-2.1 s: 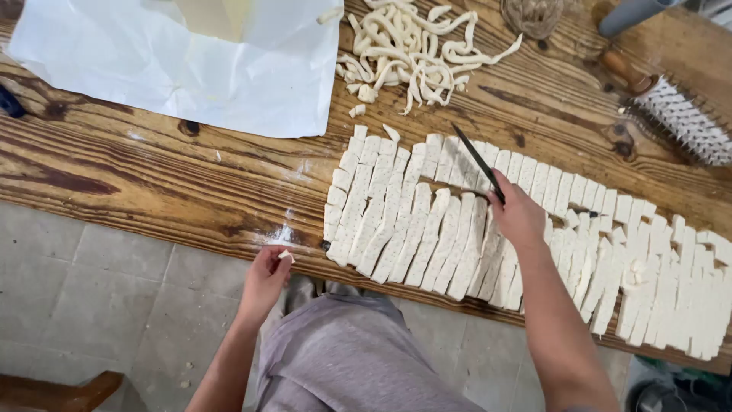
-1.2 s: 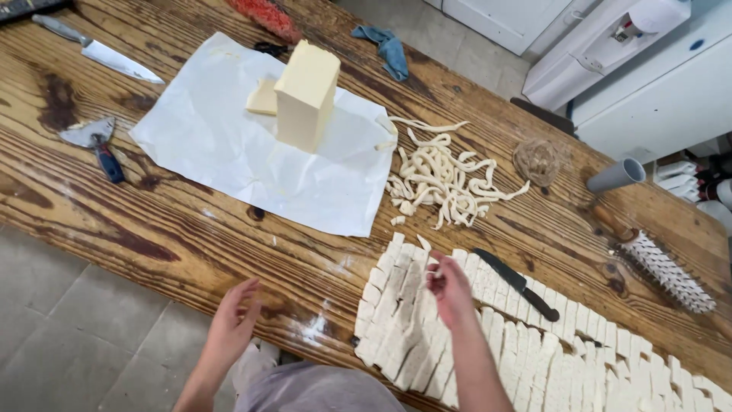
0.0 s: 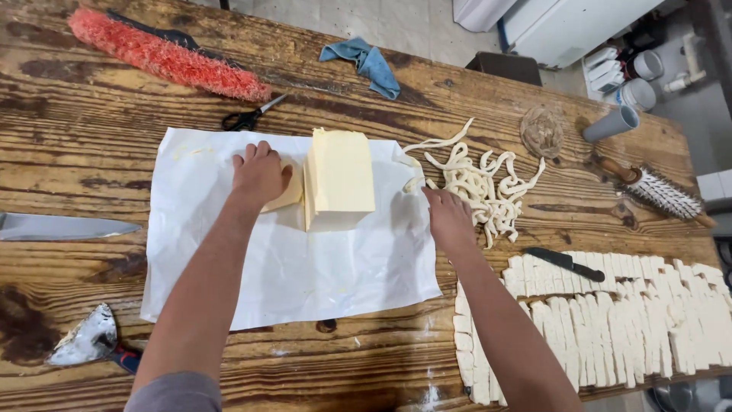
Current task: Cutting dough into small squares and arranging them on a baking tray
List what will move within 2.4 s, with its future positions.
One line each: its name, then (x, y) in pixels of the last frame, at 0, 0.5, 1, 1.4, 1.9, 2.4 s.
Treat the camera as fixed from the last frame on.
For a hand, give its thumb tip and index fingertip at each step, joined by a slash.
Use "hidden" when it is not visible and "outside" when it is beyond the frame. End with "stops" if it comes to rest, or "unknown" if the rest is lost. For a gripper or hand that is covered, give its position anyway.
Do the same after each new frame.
white butter wrapper: (292, 240) (292, 240) (292, 240) (292, 240) (289, 232) (314, 230)
flat butter slice: (285, 187) (284, 199) (305, 265) (351, 261) (351, 261) (347, 281)
left hand: (290, 169)/(275, 163) (293, 189)/(279, 171) (290, 270)/(297, 254) (292, 258)/(286, 231) (172, 313)/(155, 309) (279, 300)/(267, 284)
right hand: (431, 209)/(423, 190) (412, 191)/(411, 181) (474, 207)/(495, 182) (448, 299)/(454, 280) (421, 276)/(430, 269) (405, 273)/(401, 258)

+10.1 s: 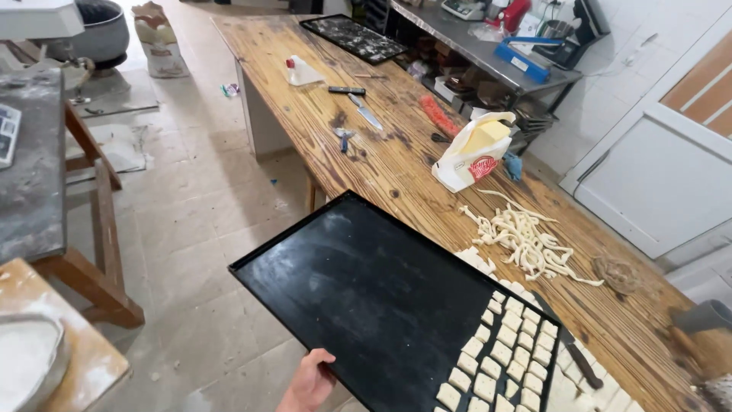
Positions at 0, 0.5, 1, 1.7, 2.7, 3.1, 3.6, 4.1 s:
black baking tray: (395, 315) (393, 226) (356, 198) stops
dough square: hidden hidden hidden hidden hidden (465, 237) (380, 219) (352, 207)
dough square: hidden hidden hidden hidden hidden hidden (361, 198) (343, 204)
dough square: hidden hidden hidden hidden hidden hidden (360, 190) (341, 195)
dough square: hidden hidden hidden hidden hidden hidden (369, 179) (348, 184)
left hand: (335, 359)/(332, 345) (331, 224)/(339, 225) (313, 166)/(312, 188) (319, 196)/(304, 217) (464, 273)/(465, 265) (456, 231)/(459, 233) (366, 180)/(371, 181) (346, 185)/(350, 187)

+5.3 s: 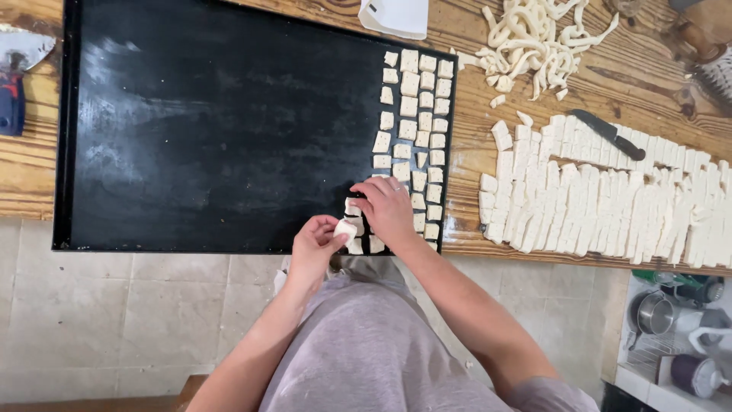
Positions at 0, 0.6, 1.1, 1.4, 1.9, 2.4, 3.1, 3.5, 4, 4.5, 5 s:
dough square: (344, 230) (359, 182) stops
dough square: hidden hidden (489, 191) (505, 198) (393, 164) (362, 159) stops
dough square: hidden hidden hidden hidden (381, 216) (363, 146) (362, 137) stops
dough square: hidden hidden hidden hidden (385, 239) (358, 187) (367, 118) stops
dough square: hidden hidden hidden hidden hidden hidden hidden (511, 141) (449, 114) (369, 93) (369, 93)
dough square: hidden hidden hidden hidden hidden hidden hidden hidden (419, 159) (361, 122) (373, 72)
left hand: (347, 238)/(336, 222) (350, 236)/(354, 222) (485, 225)/(478, 195) (498, 211)/(493, 186) (388, 227)/(382, 204) (362, 191)/(351, 179) (350, 172)/(349, 158) (429, 181)/(433, 171) (424, 162)/(421, 153) (362, 132)/(350, 121) (369, 159)/(370, 149)
right hand: (349, 202)/(351, 195) (416, 178)/(417, 165) (487, 200)/(494, 185) (504, 201)/(504, 188) (394, 163)/(390, 156) (361, 150)/(362, 146) (376, 105)/(374, 91) (502, 153)/(507, 133) (445, 117)/(442, 108) (361, 107)/(359, 96) (429, 64)/(426, 48)

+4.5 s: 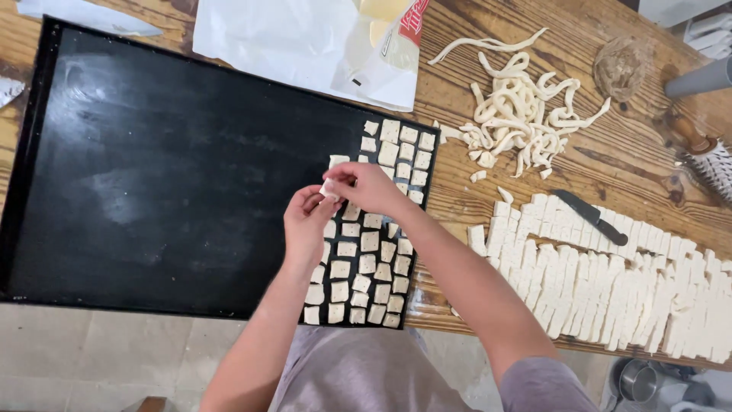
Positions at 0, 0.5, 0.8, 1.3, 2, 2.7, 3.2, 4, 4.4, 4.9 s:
dough square: (331, 190) (348, 142) stops
dough square: hidden hidden hidden (488, 257) (511, 233) (391, 157) (374, 143) (351, 124) stops
dough square: hidden hidden hidden hidden (486, 241) (369, 211) (300, 246) (288, 312) stops
dough square: hidden hidden hidden hidden (479, 254) (357, 225) (293, 262) (270, 332) (291, 291) (291, 292)
dough square: hidden hidden hidden hidden (468, 265) (348, 238) (291, 278) (265, 347) (277, 331) (292, 273)
dough square: hidden hidden hidden hidden hidden hidden hidden (259, 364) (269, 348) (275, 320)
left hand: (330, 201)/(320, 188) (332, 232)/(335, 221) (438, 276)/(446, 264) (482, 301)/(476, 270) (481, 270)/(481, 254) (360, 213)/(365, 202) (293, 266)/(296, 236) (272, 352)/(271, 325) (282, 334)/(279, 321) (279, 321)/(269, 302)
right hand: (329, 179)/(329, 167) (404, 143)/(402, 128) (477, 248)/(478, 218) (480, 267)/(476, 254) (490, 240)/(491, 223) (386, 156)/(381, 145) (307, 191)/(306, 174) (287, 309)/(290, 295) (284, 297)/(287, 287) (287, 275)/(290, 268)

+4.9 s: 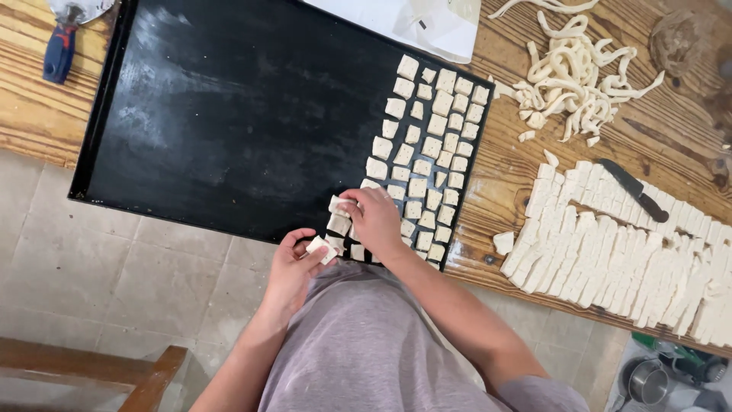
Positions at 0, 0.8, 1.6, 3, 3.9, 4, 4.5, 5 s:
dough square: (321, 250) (348, 178) stops
dough square: hidden hidden (537, 172) (355, 159) stops
dough square: hidden hidden hidden (345, 184) (358, 141) stops
dough square: hidden hidden hidden (338, 198) (362, 123) (363, 119) stops
dough square: hidden hidden hidden (331, 212) (341, 169) (344, 162) (376, 97) (379, 97)
left hand: (327, 249)/(316, 233) (346, 227)/(348, 217) (527, 212)/(522, 185) (347, 206)/(343, 191) (343, 166)/(340, 150) (344, 162)/(337, 150) (345, 168)/(347, 153) (484, 238)/(487, 226)
right hand: (338, 205)/(340, 198) (404, 186)/(409, 175) (540, 180)/(540, 163) (349, 159)/(349, 149) (358, 115)/(362, 109) (356, 114)/(361, 106) (380, 89)/(385, 68) (505, 249)/(507, 227)

